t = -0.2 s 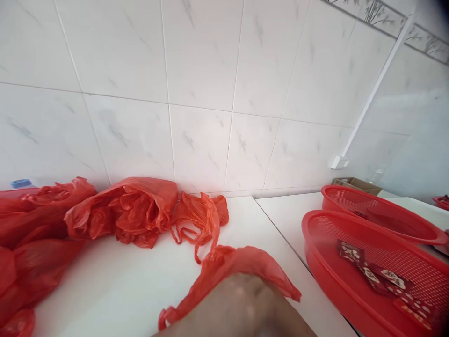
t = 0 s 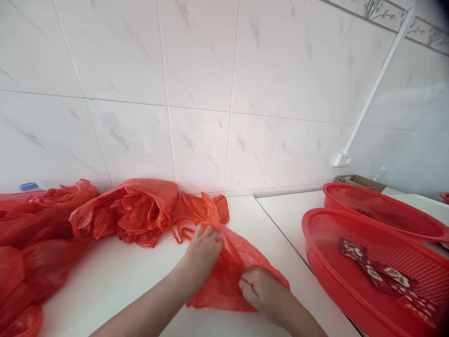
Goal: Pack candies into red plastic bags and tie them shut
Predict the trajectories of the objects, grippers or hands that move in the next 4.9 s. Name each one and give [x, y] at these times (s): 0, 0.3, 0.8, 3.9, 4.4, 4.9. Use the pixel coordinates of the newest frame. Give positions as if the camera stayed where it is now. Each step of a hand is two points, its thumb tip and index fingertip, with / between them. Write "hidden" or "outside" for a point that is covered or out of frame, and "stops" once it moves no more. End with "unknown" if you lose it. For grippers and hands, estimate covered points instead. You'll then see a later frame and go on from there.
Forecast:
red plastic bag: [235, 271] [243, 285] [244, 298] [240, 297] stops
red wrapped candies: [353, 250] [353, 250] [353, 250] hidden hidden [309, 235]
left hand: [215, 262]/[223, 258] [218, 274]/[230, 276] [208, 293]/[226, 295] [204, 279]/[202, 261] stops
right hand: [245, 284]/[248, 299] [245, 278]/[240, 268] [268, 281]/[252, 272] unknown

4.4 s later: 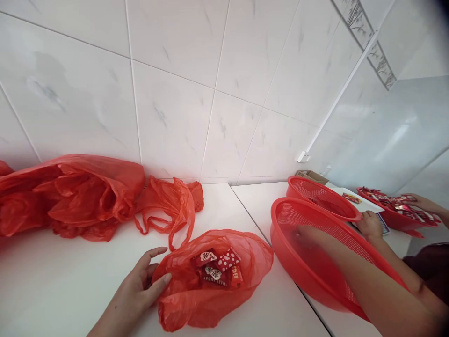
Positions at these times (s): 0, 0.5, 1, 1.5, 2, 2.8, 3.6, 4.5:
red plastic bag: [213, 279] [213, 281] [213, 283] [210, 270] [181, 282] [190, 296] [194, 285] [199, 289]
handful of red wrapped candies: [218, 267] [218, 267] [218, 267] [217, 253] [196, 256] hidden hidden hidden
red wrapped candies: hidden [278, 222] [216, 262] hidden hidden hidden hidden hidden
left hand: [173, 269]/[171, 250] [171, 273]/[173, 252] [163, 286]/[159, 254] [121, 247]/[148, 236] [122, 215]/[123, 194] [182, 252]/[189, 262] [180, 246]/[174, 254] outside
right hand: [334, 199]/[329, 199] [278, 229]/[280, 229] [252, 242]/[251, 226] [266, 212]/[269, 223] [241, 191]/[234, 200] [203, 218]/[195, 248] [208, 232]/[195, 233] [215, 227]/[209, 226]

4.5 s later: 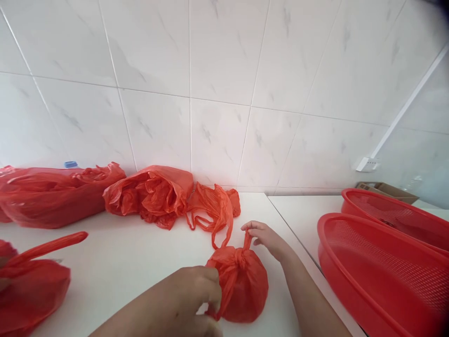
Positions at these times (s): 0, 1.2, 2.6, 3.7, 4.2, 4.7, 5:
red plastic bag: [240, 283] [14, 256] hidden hidden hidden hidden hidden
red plastic bag: [210, 208] [212, 211] [241, 237] [234, 245] [226, 244] [213, 253] [215, 280]
red plastic bag: hidden hidden [207, 218] hidden [222, 220] stops
left hand: [216, 323]/[214, 320] [59, 250]/[66, 226] [239, 232]/[232, 243] [202, 249]/[214, 236] [241, 296]/[237, 299] [183, 271]/[202, 257] [178, 283]/[207, 251]
right hand: [253, 231]/[247, 229] [229, 232]/[232, 244] [249, 249]/[244, 243] [250, 287]/[243, 287] [240, 266]/[233, 273] [250, 258]/[244, 247] [253, 285]/[240, 261]

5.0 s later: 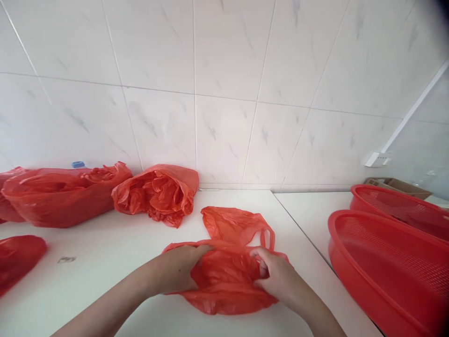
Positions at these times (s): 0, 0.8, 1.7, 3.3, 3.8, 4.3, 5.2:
red plastic bag: [226, 278] [224, 275] [230, 287] [250, 287] [252, 288] [250, 287] [248, 291]
handful of red wrapped candies: hidden hidden [398, 290] hidden hidden [338, 269] [251, 272]
left hand: [189, 281]/[216, 249] [229, 326]/outside [204, 242]/[203, 227] [216, 252]/[219, 255] [214, 251]/[217, 255] stops
right hand: [264, 284]/[249, 259] [239, 262]/[234, 246] [243, 292]/[229, 273] unknown

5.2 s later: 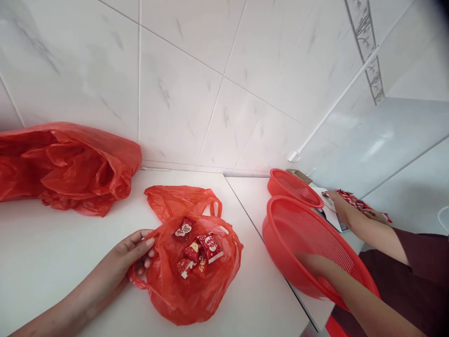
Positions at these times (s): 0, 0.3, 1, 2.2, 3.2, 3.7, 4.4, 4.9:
red plastic bag: [193, 270] [193, 270] [190, 273] [195, 232] [227, 245] [199, 253] [166, 266] [184, 213]
handful of red wrapped candies: [198, 250] [198, 250] [198, 250] hidden hidden [190, 279] [150, 280] [162, 273]
red wrapped candy: hidden [295, 222] [197, 254] hidden hidden hidden hidden hidden
left hand: [156, 240]/[157, 245] [157, 240]/[157, 246] [151, 242]/[156, 232] [109, 163]/[118, 168] [240, 296]/[241, 278] [205, 230]/[214, 236] [186, 263]/[183, 254] [165, 218]/[168, 214]

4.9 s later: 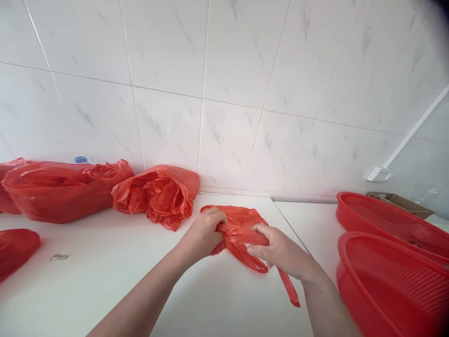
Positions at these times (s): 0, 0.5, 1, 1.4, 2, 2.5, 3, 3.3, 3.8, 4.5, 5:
red plastic bag: [235, 236] [235, 279] [237, 275] [232, 277] [241, 285] [237, 261] [240, 257] [237, 275] [244, 276] [236, 277] [239, 280]
handful of red wrapped candies: [218, 295] [231, 291] [237, 291] hidden hidden hidden hidden hidden hidden hidden hidden
left hand: [219, 239]/[222, 236] [241, 232]/[238, 239] [247, 255]/[244, 248] [219, 261]/[238, 253] [252, 262]/[256, 249] [249, 233]/[249, 233] [215, 203]/[222, 211] [239, 220]/[238, 236] [263, 269]/[248, 216] [239, 223]/[233, 228] [230, 238]/[242, 246]
right hand: [249, 244]/[255, 248] [235, 260]/[238, 272] [254, 245]/[254, 253] [263, 236]/[245, 236] [278, 237]/[252, 235] [259, 233]/[253, 213] [330, 209]/[311, 209] [254, 238]/[249, 213] [251, 233]/[254, 236] [247, 235]/[247, 224] [262, 222]/[254, 225]

